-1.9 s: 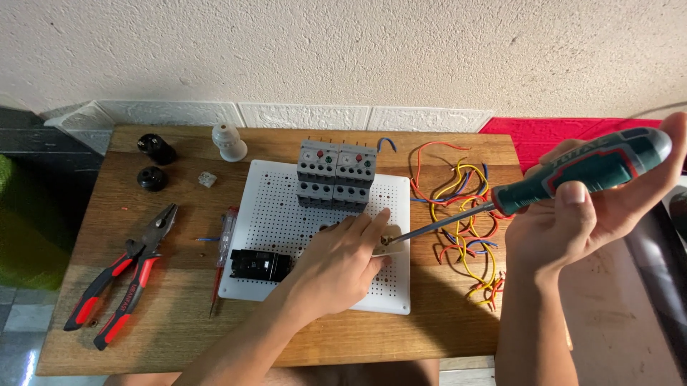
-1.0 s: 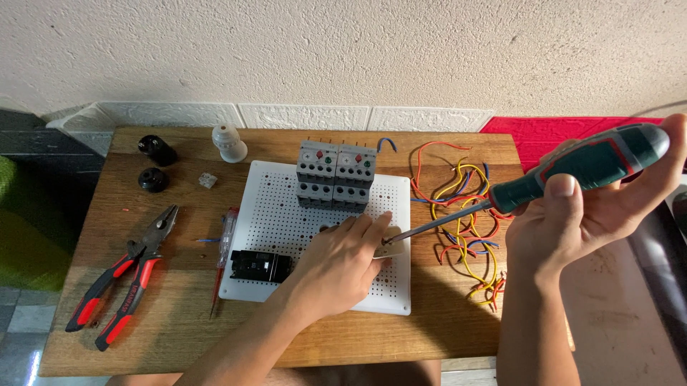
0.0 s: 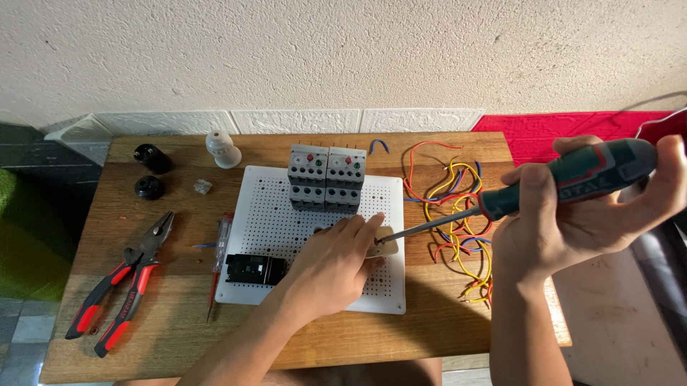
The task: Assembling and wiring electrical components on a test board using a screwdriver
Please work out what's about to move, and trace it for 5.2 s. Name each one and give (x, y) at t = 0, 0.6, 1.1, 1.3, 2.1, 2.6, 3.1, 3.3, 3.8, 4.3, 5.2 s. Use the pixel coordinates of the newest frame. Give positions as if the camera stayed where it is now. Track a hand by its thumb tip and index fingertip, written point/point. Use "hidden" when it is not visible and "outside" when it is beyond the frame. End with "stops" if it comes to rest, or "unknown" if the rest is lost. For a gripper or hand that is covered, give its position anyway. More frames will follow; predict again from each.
green-handled screwdriver: (515, 198) (431, 172) (432, 175) (437, 171) (433, 181) (436, 183) (442, 185) (438, 183) (436, 185) (444, 182) (435, 184)
left hand: (380, 259)/(380, 216) (380, 257)/(375, 219) (381, 255)/(376, 233) (381, 258)/(374, 231) (382, 255)/(377, 218) (380, 258)/(371, 230) (381, 257)/(374, 225) (382, 258)/(373, 223) (383, 257)/(372, 228) (382, 258)/(373, 226) (381, 257)/(375, 219)
right hand: (546, 159)/(674, 152) (498, 121)/(493, 72) (500, 121)/(477, 56) (437, 120)/(477, 45) (463, 114)/(447, 52) (438, 172)/(458, 73) (443, 183)/(470, 77) (537, 137)/(458, 46) (445, 182)/(446, 76) (427, 167)/(469, 76) (508, 134)/(478, 37)

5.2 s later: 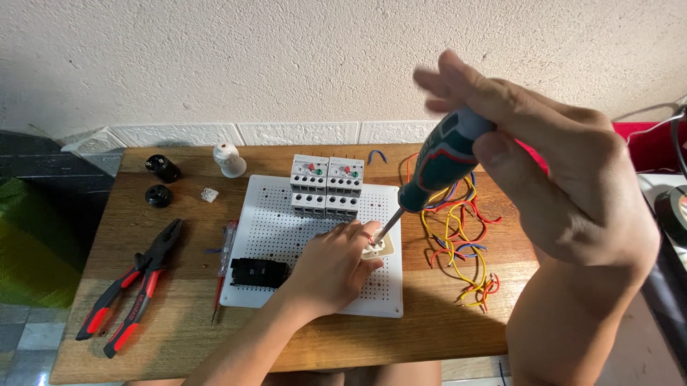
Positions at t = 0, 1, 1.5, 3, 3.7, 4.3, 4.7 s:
right hand: (484, 141)/(455, 60) (417, 160)/(435, 101) (425, 142)/(453, 73) (415, 151)/(456, 75) (421, 145)/(447, 76) (436, 153)/(457, 67) (469, 139)/(440, 53)

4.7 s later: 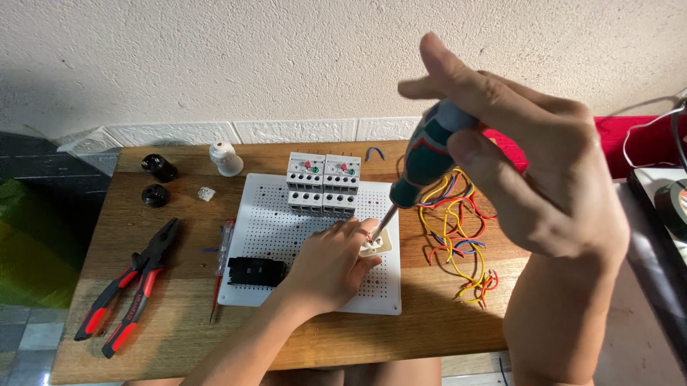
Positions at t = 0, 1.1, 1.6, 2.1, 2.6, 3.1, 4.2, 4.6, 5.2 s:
green-handled screwdriver: (413, 182) (411, 183) (419, 175) (415, 184) (419, 175) (422, 175) (459, 188) (422, 211) (411, 223)
right hand: (463, 134)/(432, 47) (428, 144)/(433, 82) (419, 126)/(458, 67) (440, 142)/(443, 83) (425, 130)/(463, 72) (435, 120)/(472, 74) (466, 105)/(470, 65) (416, 152)/(421, 130) (400, 165)/(411, 152)

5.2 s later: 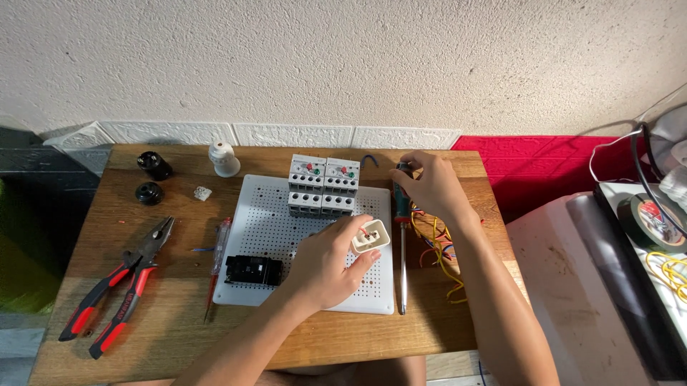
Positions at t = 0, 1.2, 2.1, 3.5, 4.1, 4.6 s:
short red wire: hidden hidden (475, 284) (475, 284) (471, 290) (488, 213)
right hand: (394, 171)/(403, 160) (459, 253)/(451, 243) (490, 285)/(489, 277) (492, 287)/(493, 272) (471, 307)/(476, 296) (504, 204)/(505, 201)

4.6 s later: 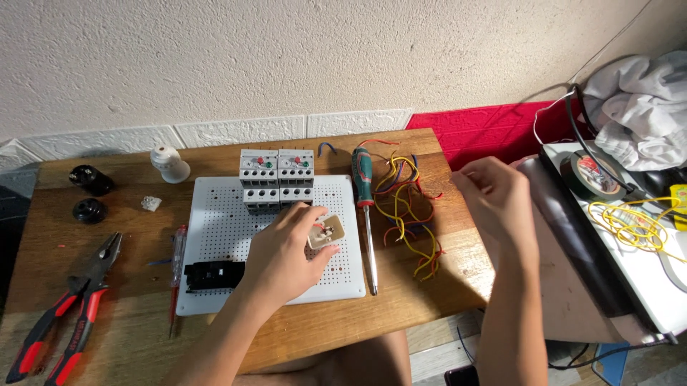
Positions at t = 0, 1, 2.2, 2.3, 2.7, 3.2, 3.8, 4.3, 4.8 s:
beige socket block: (325, 232) (325, 238) (318, 245) stops
short red wire: (443, 186) (428, 198) (301, 206) (308, 210) (326, 239) (297, 240) (313, 246) (314, 247) (314, 239)
left hand: (332, 251)/(326, 215) (333, 258)/(329, 224) (325, 229)/(323, 212) (311, 222)/(317, 213) (310, 212)/(318, 213) (308, 213)/(311, 211) (310, 216)/(313, 221) stops
right hand: (456, 175)/(457, 172) (433, 208)/(439, 197) (329, 191)/(322, 190) (316, 209)/(313, 208) (316, 210)/(311, 213) (316, 202)/(311, 203) (323, 198)/(309, 207) (322, 201)/(310, 209) (321, 215)/(317, 192)

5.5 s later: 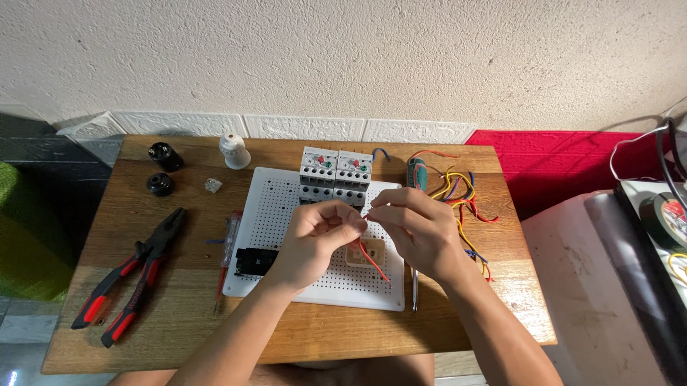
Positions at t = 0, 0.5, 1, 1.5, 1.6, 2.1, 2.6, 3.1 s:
short red wire: (366, 252) (363, 244) (366, 249) (366, 258) (366, 256) (363, 242) (360, 241) (361, 236)
right hand: (374, 210)/(368, 217) (374, 214)/(372, 216) (376, 237)/(377, 211) (373, 213)/(368, 217) (375, 212)/(368, 219) (373, 221)/(374, 214) (377, 220)/(374, 220) (380, 215)/(373, 213)

